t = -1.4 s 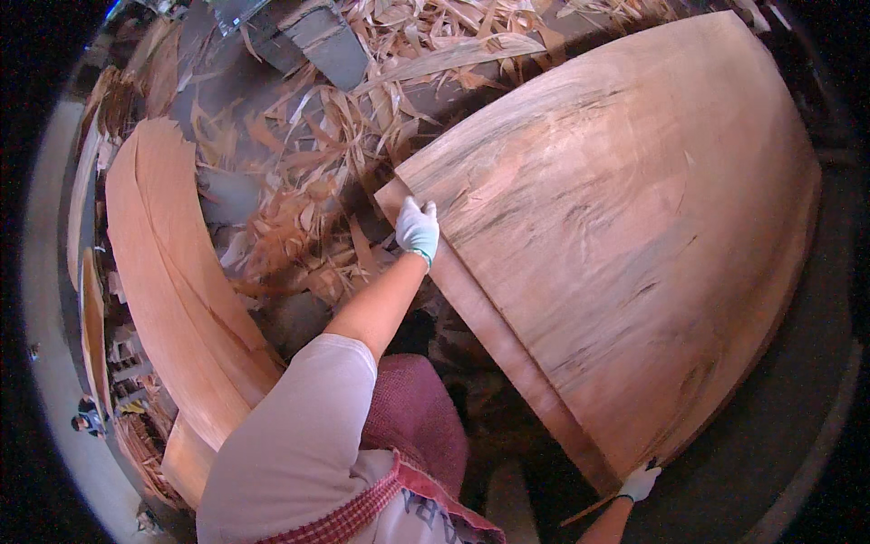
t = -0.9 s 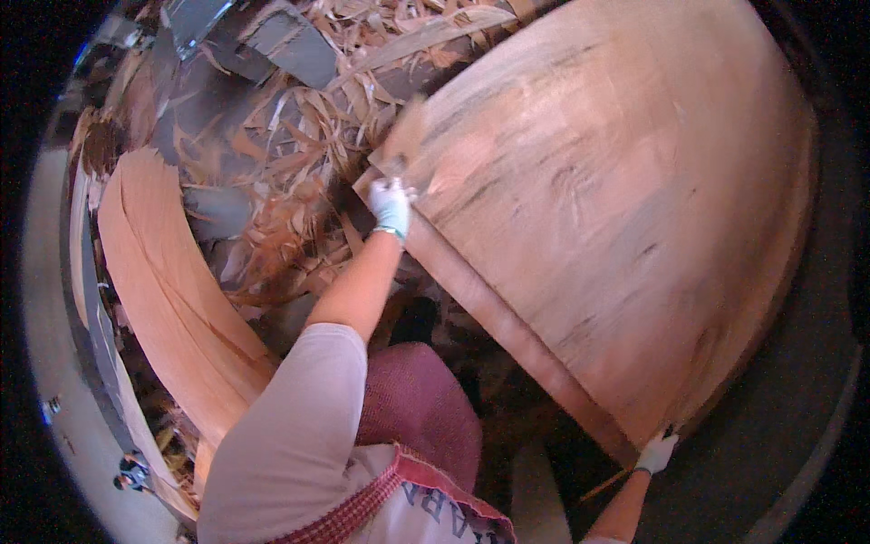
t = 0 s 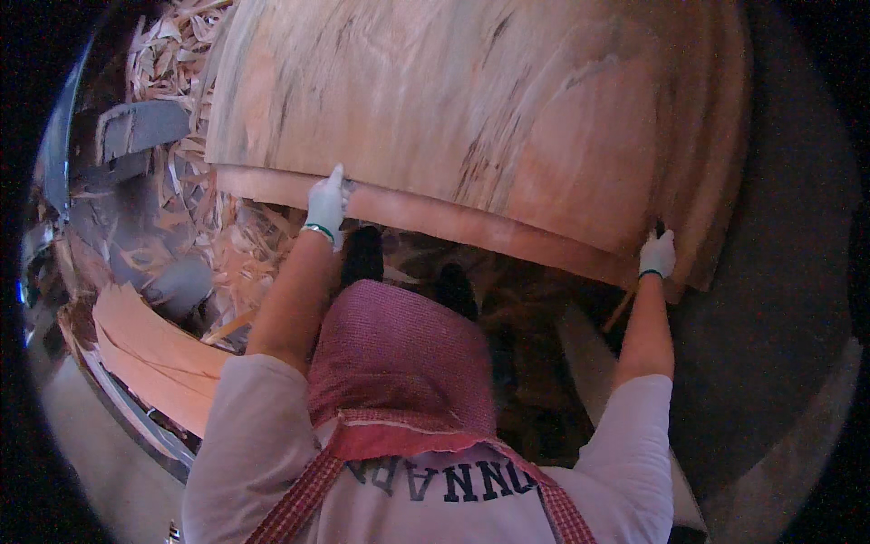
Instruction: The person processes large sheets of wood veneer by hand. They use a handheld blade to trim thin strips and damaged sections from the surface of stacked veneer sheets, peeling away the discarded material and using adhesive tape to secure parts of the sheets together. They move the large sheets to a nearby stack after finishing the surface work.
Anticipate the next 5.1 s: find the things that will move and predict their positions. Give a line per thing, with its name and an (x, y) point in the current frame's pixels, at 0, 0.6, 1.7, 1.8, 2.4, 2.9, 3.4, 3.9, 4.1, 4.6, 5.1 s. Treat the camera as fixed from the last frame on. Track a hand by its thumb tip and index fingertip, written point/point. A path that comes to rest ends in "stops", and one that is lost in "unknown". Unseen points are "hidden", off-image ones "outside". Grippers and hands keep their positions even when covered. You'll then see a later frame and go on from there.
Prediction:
large streaked wood veneer sheet: (489, 75) (473, 78) outside outside outside stops
long thin bamboo stick: (666, 116) (668, 100) (787, 115) (788, 112) (754, 65) outside outside outside (471, 5) (398, 142) (226, 131)
small dark handheld blade: (659, 228) (667, 227) (720, 323) (722, 318) (696, 235) (618, 229) (540, 186) (468, 214) (454, 213) (370, 305) (487, 361)
left hand: (339, 164)/(342, 186) (340, 164)/(345, 185) (372, 194)/(372, 161) (374, 193)/(374, 160) (384, 195)/(381, 162) (328, 179)/(327, 175) (267, 165)/(253, 151) (309, 219)/(312, 200) (327, 204)/(329, 183) (319, 311)/(344, 308) (219, 314)/(217, 307)
right hand: (654, 231)/(664, 236) (662, 232)/(675, 235) (718, 315)/(720, 326) (723, 308)/(725, 320) (691, 226)/(696, 239) (604, 214)/(616, 223) (518, 188)/(533, 189) (441, 212)/(474, 209) (426, 212)/(463, 206) (348, 318)/(367, 313) (468, 360)/(478, 363)

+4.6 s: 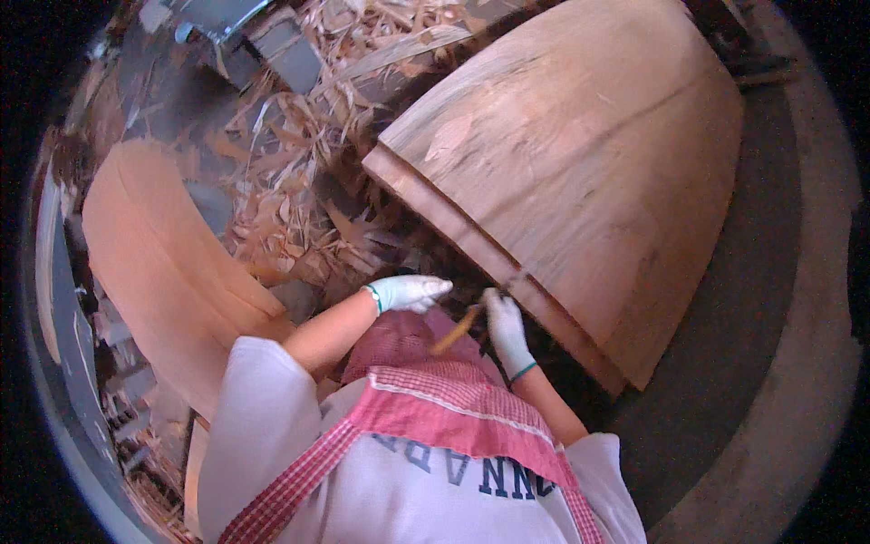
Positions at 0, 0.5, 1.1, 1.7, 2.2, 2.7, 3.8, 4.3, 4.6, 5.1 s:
large streaked wood veneer sheet: (587, 170) (587, 170) (587, 170) (587, 170) (587, 170) (567, 202) (577, 108) stops
long thin bamboo stick: (571, 224) (493, 157) (440, 168) (430, 129) (475, 149) (509, 178) (476, 158) (404, 117) (375, 124) outside
small dark handheld blade: (500, 291) (515, 370) (484, 295) (442, 238) (498, 350) (559, 320) (484, 308) (397, 141) (340, 99) (249, 43)
left hand: (447, 285)/(450, 296) (366, 243)/(356, 238) (242, 258)/(234, 258) (297, 217)/(294, 217) (391, 226)/(381, 229) (453, 204)/(454, 227) (376, 247)/(371, 254) (257, 235)/(250, 238) (204, 250)/(199, 253) (174, 149)/(170, 156)
right hand: (489, 291)/(484, 299) (509, 362)/(502, 375) (476, 288)/(475, 292) (431, 235)/(438, 239) (492, 345)/(496, 350) (555, 310)/(549, 314) (475, 303)/(474, 312) (385, 136)/(383, 144) (329, 180)/(333, 182) (241, 48)/(243, 62)

